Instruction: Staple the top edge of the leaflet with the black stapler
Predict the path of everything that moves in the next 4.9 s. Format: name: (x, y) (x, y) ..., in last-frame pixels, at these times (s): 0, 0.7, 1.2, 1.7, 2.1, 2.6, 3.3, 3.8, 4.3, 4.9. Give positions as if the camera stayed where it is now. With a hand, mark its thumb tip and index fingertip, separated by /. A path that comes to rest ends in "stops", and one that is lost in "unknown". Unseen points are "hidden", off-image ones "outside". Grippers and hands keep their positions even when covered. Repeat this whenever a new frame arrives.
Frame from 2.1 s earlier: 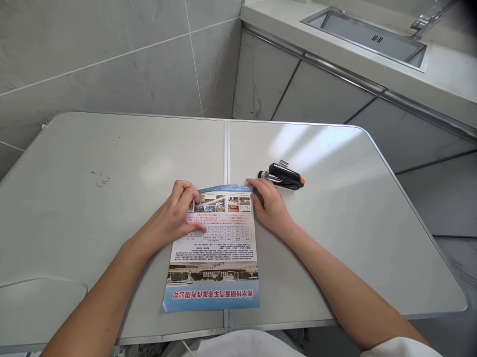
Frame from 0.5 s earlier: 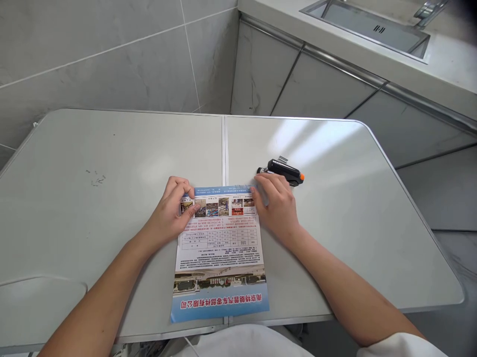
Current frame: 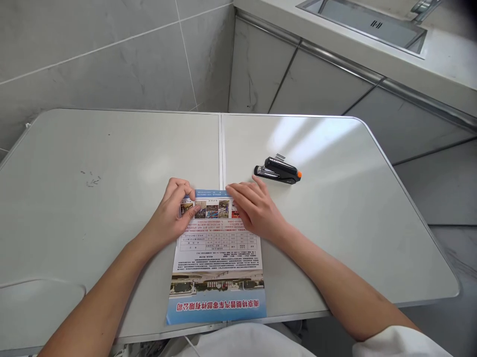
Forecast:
left hand: (196, 204)/(193, 202) (198, 205)/(192, 202) (201, 206)/(195, 204) (200, 206)/(194, 203) (200, 207)/(195, 204) (201, 208)/(194, 206) (200, 206)/(198, 203) (201, 209)/(205, 196) (197, 209)/(203, 201) (197, 209)/(202, 203)
right hand: (242, 200)/(226, 190) (250, 189)/(248, 184) (245, 193)/(245, 187) (247, 191)/(245, 187) (245, 193)/(242, 190) (245, 192)/(242, 189) (249, 192)/(244, 187) (257, 192)/(250, 190) (255, 191)/(250, 188) (256, 188)/(250, 185)

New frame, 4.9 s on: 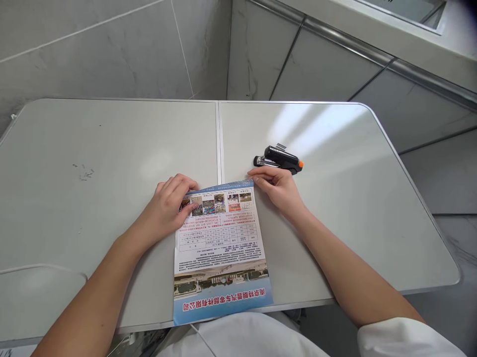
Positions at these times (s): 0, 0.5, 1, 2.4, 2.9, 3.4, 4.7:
right hand: (254, 179)/(247, 176) (253, 181)/(248, 181) (255, 181)/(249, 181) (251, 180)/(250, 183) (250, 179)/(250, 179) (237, 190)/(239, 178) (239, 191)/(240, 179)

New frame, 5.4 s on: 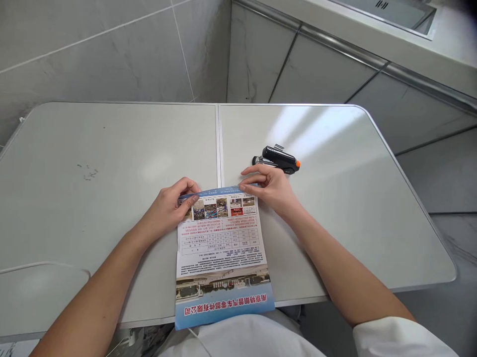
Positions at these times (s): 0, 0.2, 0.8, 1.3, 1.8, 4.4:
blue and white printed leaflet: (221, 251) (222, 252) (220, 247) (216, 242) (222, 227) (280, 222)
black stapler with orange button: (278, 160) (278, 160) (278, 160) (274, 160) (224, 192) (280, 203)
left hand: (199, 195)/(197, 197) (200, 197)/(198, 198) (194, 193)/(195, 189) (203, 208)/(210, 197) (206, 199)/(210, 182) (165, 186)/(167, 183)
right hand: (240, 188)/(241, 177) (232, 193)/(235, 180) (255, 174)/(247, 166) (277, 166)/(272, 149) (244, 192)/(228, 176) unknown

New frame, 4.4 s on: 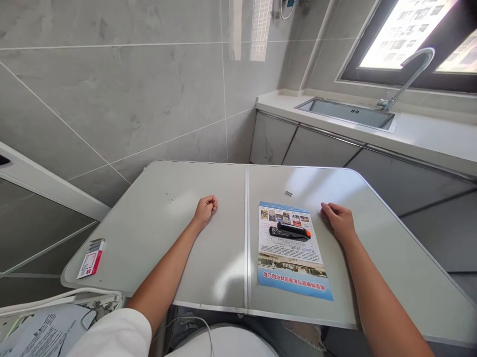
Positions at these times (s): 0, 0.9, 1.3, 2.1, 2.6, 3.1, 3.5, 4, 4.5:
blue and white printed leaflet: (291, 247) (275, 258) (255, 256) (226, 260) (216, 253) stops
black stapler with orange button: (290, 231) (269, 240) (254, 237) (221, 241) (213, 233) stops
small strip of staples: (288, 193) (288, 193) (288, 193) (288, 193) (288, 193) (282, 200) (260, 197) (235, 193) (212, 189)
left hand: (213, 210)/(214, 208) (209, 209)/(207, 208) (206, 208)/(200, 206) (200, 205)/(196, 203) stops

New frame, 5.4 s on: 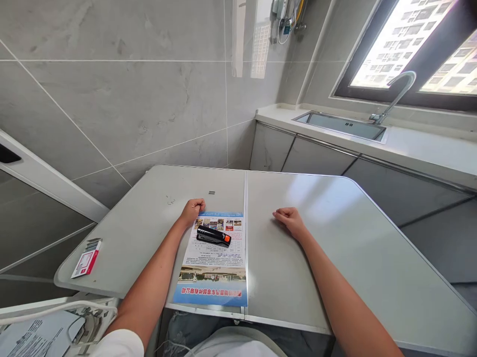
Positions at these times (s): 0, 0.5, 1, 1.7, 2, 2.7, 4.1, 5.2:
blue and white printed leaflet: (214, 256) (214, 256) (214, 256) (214, 256) (214, 256) (214, 254) (246, 256) (246, 247)
black stapler with orange button: (214, 236) (214, 236) (214, 236) (214, 236) (214, 236) (214, 236) (214, 236) (242, 230)
left hand: (200, 211)/(199, 211) (199, 211)/(199, 211) (200, 211)/(200, 211) (199, 211)/(199, 211) (200, 210)/(200, 211) (216, 210)/(215, 213) (221, 217)/(223, 213) (227, 237)/(228, 225)
right hand: (273, 214)/(288, 218) (268, 227)/(284, 224) (267, 227)/(284, 224) (267, 227)/(284, 223) (266, 227)/(284, 224) (245, 227)/(252, 228) (268, 238)/(267, 236) (247, 235)/(243, 226)

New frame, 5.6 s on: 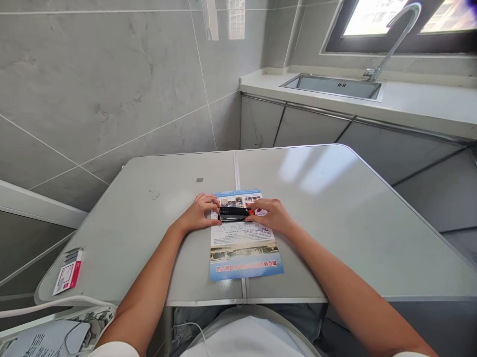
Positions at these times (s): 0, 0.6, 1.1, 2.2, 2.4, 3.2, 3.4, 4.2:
black stapler with orange button: (235, 214) (237, 214) (242, 204) (243, 216) stops
small strip of staples: hidden hidden (217, 196) (212, 194) (219, 197) (280, 173) stops
left hand: (222, 224)/(217, 217) (222, 223)/(215, 219) (202, 186)/(213, 188) (209, 192)/(212, 188) (216, 200)/(220, 191) (203, 195)/(206, 193) (201, 189)/(205, 183) (207, 189)/(210, 189)
right hand: (245, 218)/(251, 214) (241, 220)/(242, 210) (246, 208)/(238, 202) (242, 221)/(240, 211) (238, 217)/(234, 207) (282, 184)/(277, 177) (276, 186)/(274, 179) (243, 218)/(239, 207)

